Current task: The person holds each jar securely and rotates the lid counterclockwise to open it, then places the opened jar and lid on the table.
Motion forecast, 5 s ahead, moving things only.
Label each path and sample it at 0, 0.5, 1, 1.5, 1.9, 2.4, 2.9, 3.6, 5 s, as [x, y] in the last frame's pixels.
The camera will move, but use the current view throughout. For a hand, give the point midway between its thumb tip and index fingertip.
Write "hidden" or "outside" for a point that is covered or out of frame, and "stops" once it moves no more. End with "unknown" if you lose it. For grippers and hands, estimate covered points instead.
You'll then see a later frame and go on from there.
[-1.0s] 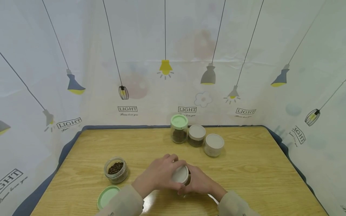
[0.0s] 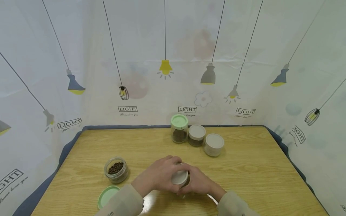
small clear jar of dark spices: [183, 182] [183, 183] [181, 182] [180, 180] [176, 174] [169, 170] [162, 169] [159, 167] [145, 167]
off-white screw lid: [179, 176] [179, 176] [179, 171] [175, 168] [162, 170] [149, 177] [139, 185] [136, 195] [134, 201]
left hand: [186, 175] [186, 175] [185, 169] [181, 166] [169, 167] [156, 174] [148, 182] [140, 190] [138, 193]
right hand: [174, 174] [175, 175] [176, 176] [175, 174] [172, 170] [167, 167] [161, 165] [157, 163] [146, 164]

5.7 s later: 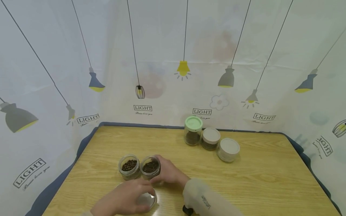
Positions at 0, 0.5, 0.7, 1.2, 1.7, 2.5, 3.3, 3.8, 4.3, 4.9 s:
left hand: [154, 197] [157, 198] [159, 197] [176, 196] [193, 187] [204, 178] [205, 170] [203, 167] [205, 162] [214, 154]
right hand: [152, 166] [154, 163] [161, 160] [185, 157] [207, 162] [233, 156] [226, 147] [225, 147] [225, 148] [221, 153]

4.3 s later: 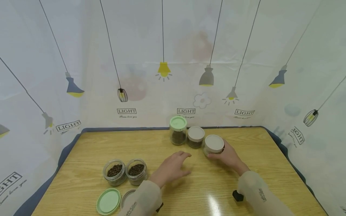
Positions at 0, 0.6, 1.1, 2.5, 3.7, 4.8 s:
small clear jar of white crystals: [213, 151] [209, 157] [201, 165] [196, 171] [195, 176] [194, 174]
off-white screw lid: [215, 143] [210, 148] [201, 156] [194, 163] [192, 167] [190, 166]
left hand: [191, 160] [199, 152] [201, 153] [196, 160] [195, 164] [194, 163]
right hand: [210, 144] [206, 150] [197, 156] [190, 161] [188, 166] [188, 166]

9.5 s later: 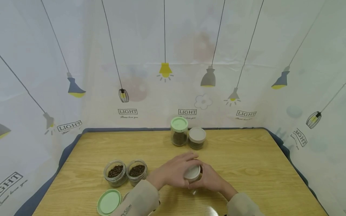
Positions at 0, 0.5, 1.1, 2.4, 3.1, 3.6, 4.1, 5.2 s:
small clear jar of white crystals: [195, 178] [195, 178] [194, 178] [195, 178] [191, 180] [191, 176] [186, 171] [176, 169]
off-white screw lid: [191, 171] [191, 170] [191, 170] [191, 169] [193, 163] [186, 165] [171, 169] [153, 190]
left hand: [195, 170] [195, 166] [198, 168] [195, 166] [198, 160] [192, 162] [179, 165] [161, 186]
right hand: [187, 168] [187, 167] [187, 169] [186, 169] [187, 170] [187, 168] [183, 166] [174, 164]

